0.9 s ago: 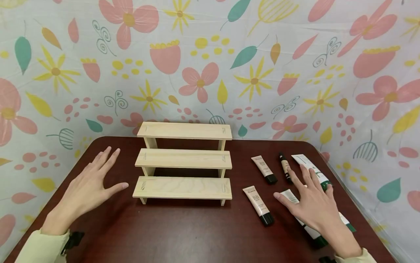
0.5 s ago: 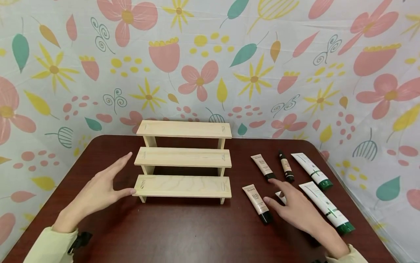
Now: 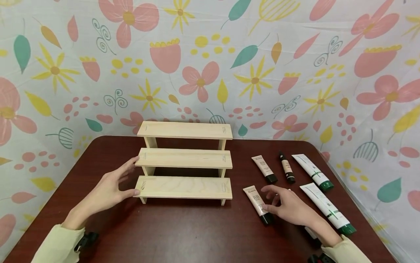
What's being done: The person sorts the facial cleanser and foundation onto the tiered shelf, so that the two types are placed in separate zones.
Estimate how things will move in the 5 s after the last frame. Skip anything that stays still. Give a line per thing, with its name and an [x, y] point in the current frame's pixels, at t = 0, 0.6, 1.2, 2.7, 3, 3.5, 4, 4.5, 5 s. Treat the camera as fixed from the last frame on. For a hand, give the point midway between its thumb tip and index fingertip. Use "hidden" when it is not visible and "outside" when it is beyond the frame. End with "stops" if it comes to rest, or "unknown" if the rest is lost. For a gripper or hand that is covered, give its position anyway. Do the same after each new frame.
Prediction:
beige BB cream tube with black cap: [257, 204] [257, 204] [257, 204] [256, 203] [256, 200] [261, 184] [252, 162] [219, 147] [191, 135]
right hand: [268, 199] [266, 200] [264, 202] [263, 205] [265, 202] [269, 185] [261, 164] [227, 148] [198, 135]

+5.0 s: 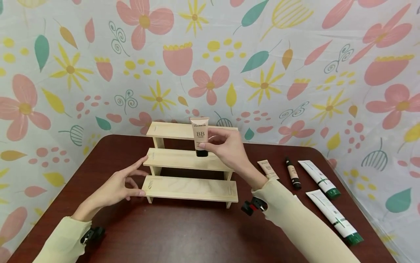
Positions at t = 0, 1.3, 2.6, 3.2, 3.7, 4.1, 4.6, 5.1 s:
beige BB cream tube with black cap: [201, 137] [170, 113] [167, 114] stops
right hand: [207, 137] [176, 113] [175, 115] [179, 117] [193, 119] [233, 128] [278, 148] [287, 162]

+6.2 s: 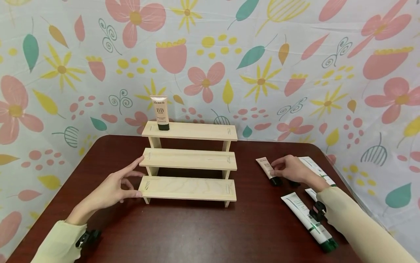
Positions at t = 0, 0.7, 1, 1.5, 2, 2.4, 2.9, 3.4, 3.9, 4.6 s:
beige BB cream tube with black cap: [268, 170] [264, 173] [263, 173] [262, 174] [261, 173] [263, 166] [264, 154] [252, 141] [219, 129] [193, 113]
right hand: [277, 169] [273, 173] [273, 172] [272, 175] [271, 176] [273, 168] [274, 158] [260, 145] [227, 132] [201, 116]

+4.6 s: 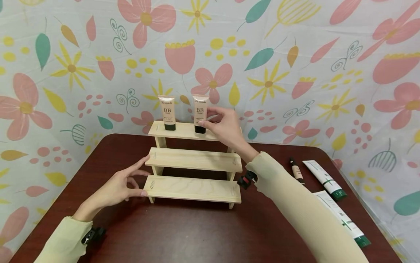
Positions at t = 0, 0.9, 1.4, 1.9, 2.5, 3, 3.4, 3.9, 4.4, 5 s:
beige BB cream tube with black cap: [200, 114] [190, 113] stops
right hand: [208, 116] [197, 116] [197, 116] [197, 117] [197, 117] [199, 117] [214, 120] [246, 129] [280, 144] [305, 162]

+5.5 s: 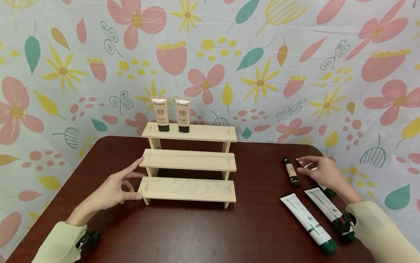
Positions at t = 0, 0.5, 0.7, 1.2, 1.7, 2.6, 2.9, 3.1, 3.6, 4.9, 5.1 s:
slim black and beige foundation tube: [291, 171] [290, 171] [290, 171] [283, 172] [276, 173] [272, 173] [270, 173] [269, 174] [265, 171] [261, 134] [256, 129]
right hand: [305, 165] [300, 167] [300, 169] [293, 172] [287, 175] [283, 175] [281, 177] [280, 177] [277, 175] [272, 140] [266, 135]

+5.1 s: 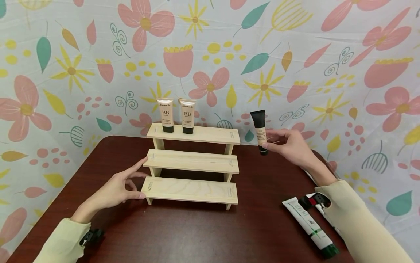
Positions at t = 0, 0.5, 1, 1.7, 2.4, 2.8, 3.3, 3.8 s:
slim black and beige foundation tube: [261, 132] [245, 124] [230, 117] [218, 116] stops
right hand: [269, 139] [253, 131] [238, 124] [224, 122] [223, 121] [223, 121] [223, 122] [234, 127]

